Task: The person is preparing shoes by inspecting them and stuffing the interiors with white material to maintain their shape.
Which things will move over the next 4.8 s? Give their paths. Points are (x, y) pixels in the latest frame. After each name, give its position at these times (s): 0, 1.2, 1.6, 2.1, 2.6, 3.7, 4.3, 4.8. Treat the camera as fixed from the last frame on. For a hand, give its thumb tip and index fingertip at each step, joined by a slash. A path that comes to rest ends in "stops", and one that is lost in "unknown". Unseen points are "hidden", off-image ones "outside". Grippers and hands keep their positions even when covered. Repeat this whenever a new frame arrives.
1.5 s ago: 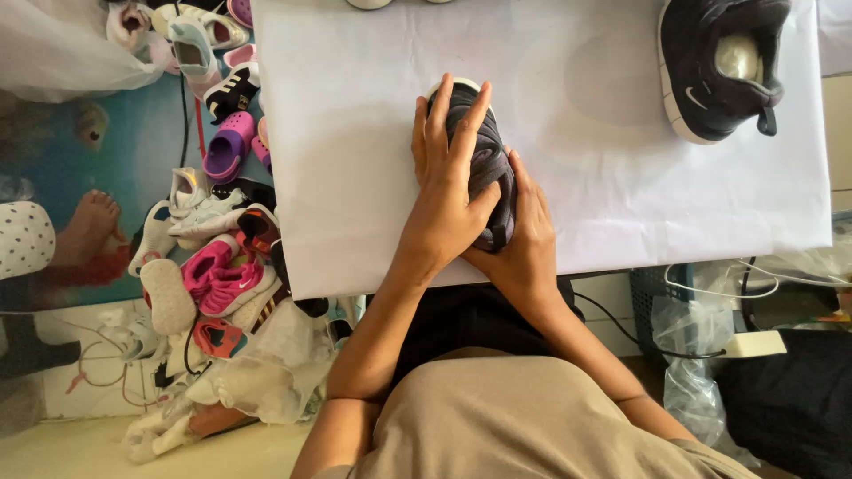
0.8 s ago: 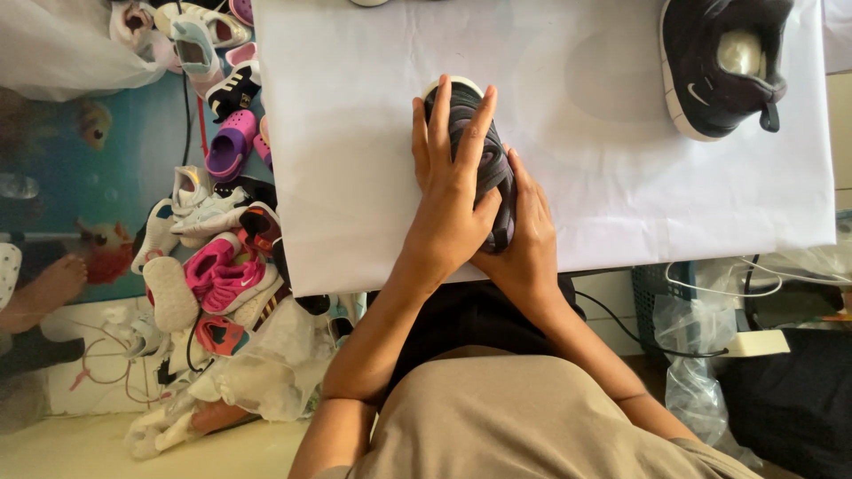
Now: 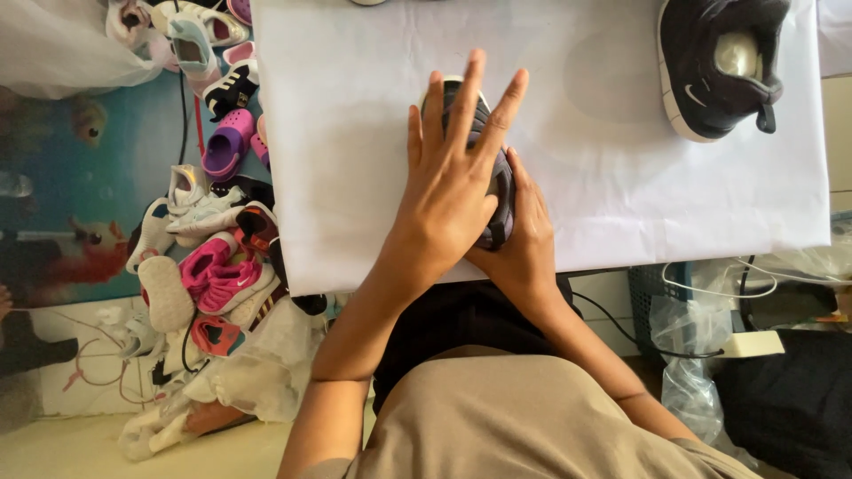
left hand: (462, 180)/(521, 78) (469, 172)/(520, 120) (476, 182)/(468, 182) (475, 158)/(481, 179) (499, 146)/(505, 125) (456, 165)/(440, 131) (476, 173)/(454, 97) (473, 181)/(473, 103)

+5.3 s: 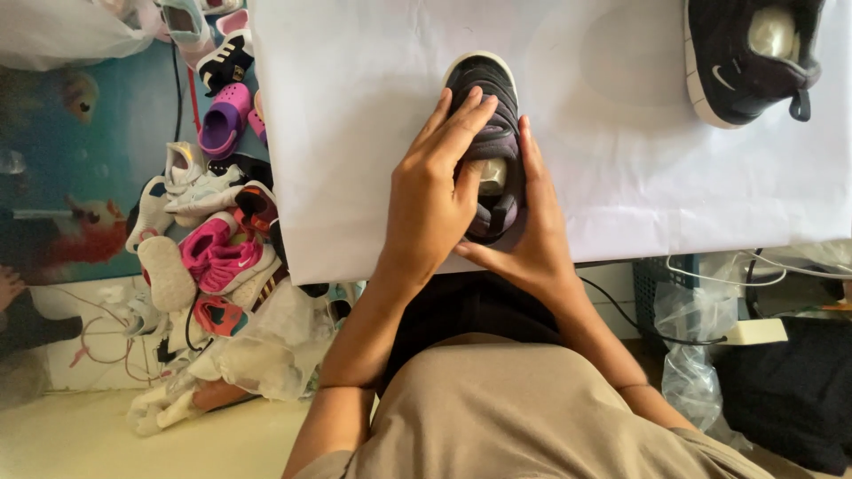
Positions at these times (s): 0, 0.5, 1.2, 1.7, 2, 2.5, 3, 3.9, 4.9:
left hand: (470, 158)/(490, 100) (488, 182)/(475, 167) (542, 230)/(470, 147) (520, 224)/(479, 192) (522, 207)/(474, 179) (512, 202)/(498, 181) (519, 208)/(495, 185) (536, 207)/(503, 171) (567, 216)/(459, 143)
right hand: (452, 242)/(526, 131) (501, 154)/(505, 104) (505, 164)/(501, 120) (490, 160)/(487, 96) (506, 163)/(490, 100) (499, 154)/(491, 96) (504, 153)/(492, 98) (497, 142)/(493, 96) (502, 149)/(494, 96)

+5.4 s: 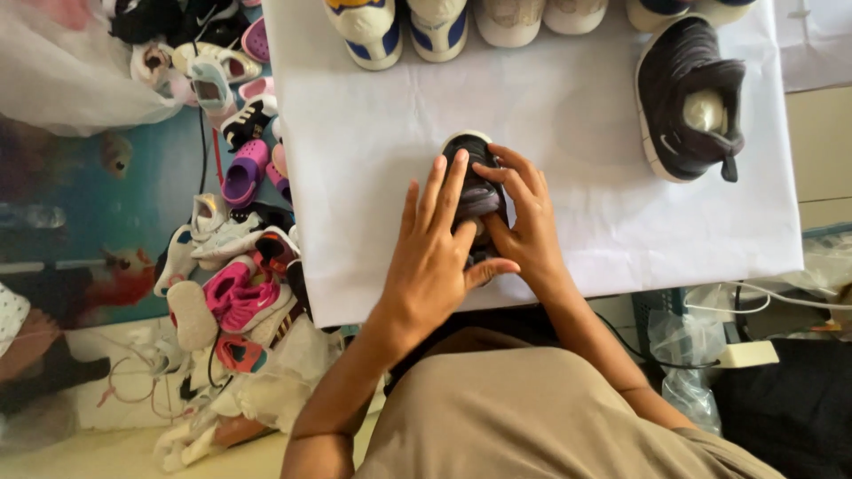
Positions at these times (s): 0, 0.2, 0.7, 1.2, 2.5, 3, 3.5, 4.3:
left hand: (519, 265)/(470, 229) (503, 259)/(473, 228) (457, 236)/(430, 223) (463, 231)/(447, 234) (482, 242)/(457, 237) (482, 234)/(458, 232) stops
right hand: (490, 208)/(476, 168) (486, 211)/(473, 163) (483, 211)/(471, 164) (472, 229)/(470, 166) (491, 252)/(477, 173) (487, 237)/(476, 172) (495, 243)/(475, 171) (499, 218)/(482, 182)

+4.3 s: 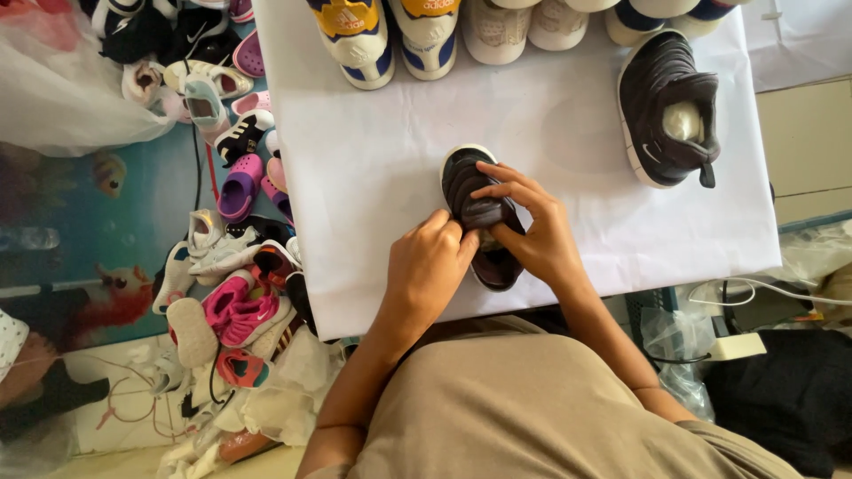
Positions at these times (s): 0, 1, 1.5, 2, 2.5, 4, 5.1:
left hand: (476, 239)/(454, 248) (484, 237)/(456, 243) (484, 236)/(457, 244) (481, 235)/(457, 246) (495, 237)/(454, 243) (476, 234)/(454, 230) (464, 244)/(452, 225)
right hand: (492, 228)/(475, 195) (484, 239)/(494, 158) (484, 239)/(491, 161) (483, 237)/(482, 160) (490, 238)/(482, 158) (484, 226)/(480, 158) (482, 237)/(492, 159)

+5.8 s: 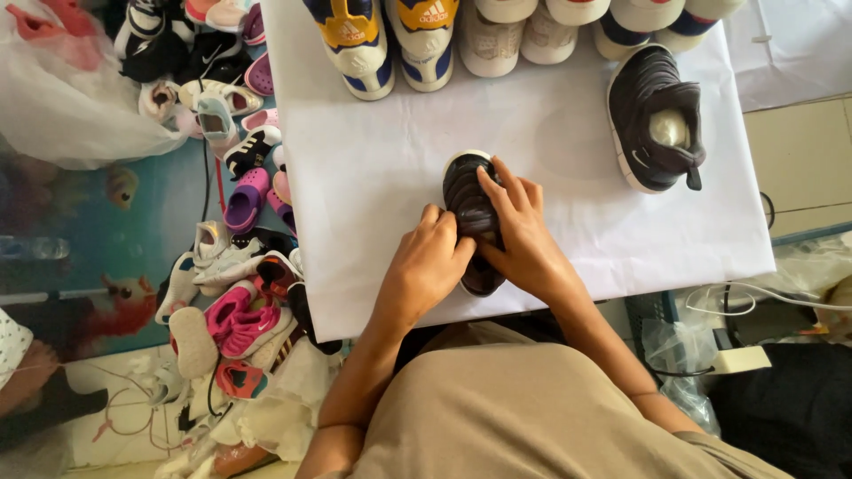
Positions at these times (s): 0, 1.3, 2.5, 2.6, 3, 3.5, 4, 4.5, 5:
small black slip-on sneaker with white sole: (477, 221) (474, 220) (475, 218) (473, 219) (475, 219) (484, 199) (483, 196) (480, 199) (478, 217)
left hand: (464, 243)/(452, 240) (466, 239)/(453, 242) (469, 236)/(455, 238) (469, 236)/(455, 238) (467, 237)/(454, 237) (472, 229)/(464, 222) (478, 226)/(465, 222) (475, 228)/(461, 225) (472, 247)/(455, 250)
right hand: (484, 250)/(482, 173) (480, 245)/(466, 169) (487, 233)/(493, 178) (485, 233)/(498, 175) (483, 232)/(496, 176) (489, 214)/(507, 155) (491, 210)/(504, 149) (487, 216)/(500, 150) (496, 231)/(495, 169)

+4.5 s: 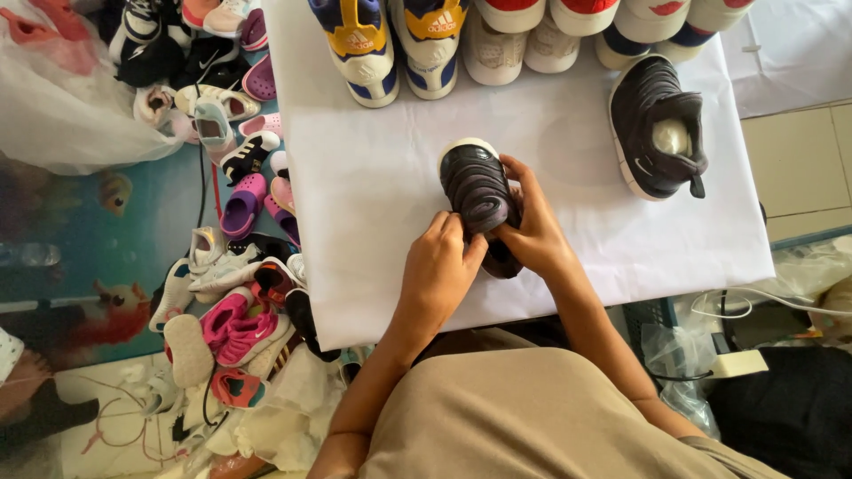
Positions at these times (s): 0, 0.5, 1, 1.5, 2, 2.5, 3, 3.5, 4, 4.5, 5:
small black slip-on sneaker with white sole: (482, 208) (480, 225) (478, 233) (483, 232) (489, 234) (483, 233) (474, 214) (477, 210) (476, 210) (479, 209) (470, 206)
left hand: (477, 236)/(462, 233) (473, 255)/(457, 258) (481, 257)/(447, 226) (485, 261)/(464, 208) (472, 252)/(466, 203) (473, 252)/(466, 204) (477, 236)/(458, 208) (475, 218)/(474, 204) (490, 204)/(495, 205) (490, 202)/(484, 207) (511, 199)/(520, 199)
right hand: (489, 224)/(502, 159) (498, 239)/(497, 177) (496, 243)/(486, 196) (495, 242)/(486, 192) (497, 253)/(484, 195) (502, 249)/(486, 198) (498, 220)/(486, 184) (486, 233)/(493, 183) (455, 273)/(507, 194) (453, 274)/(509, 199) (459, 269)/(500, 210)

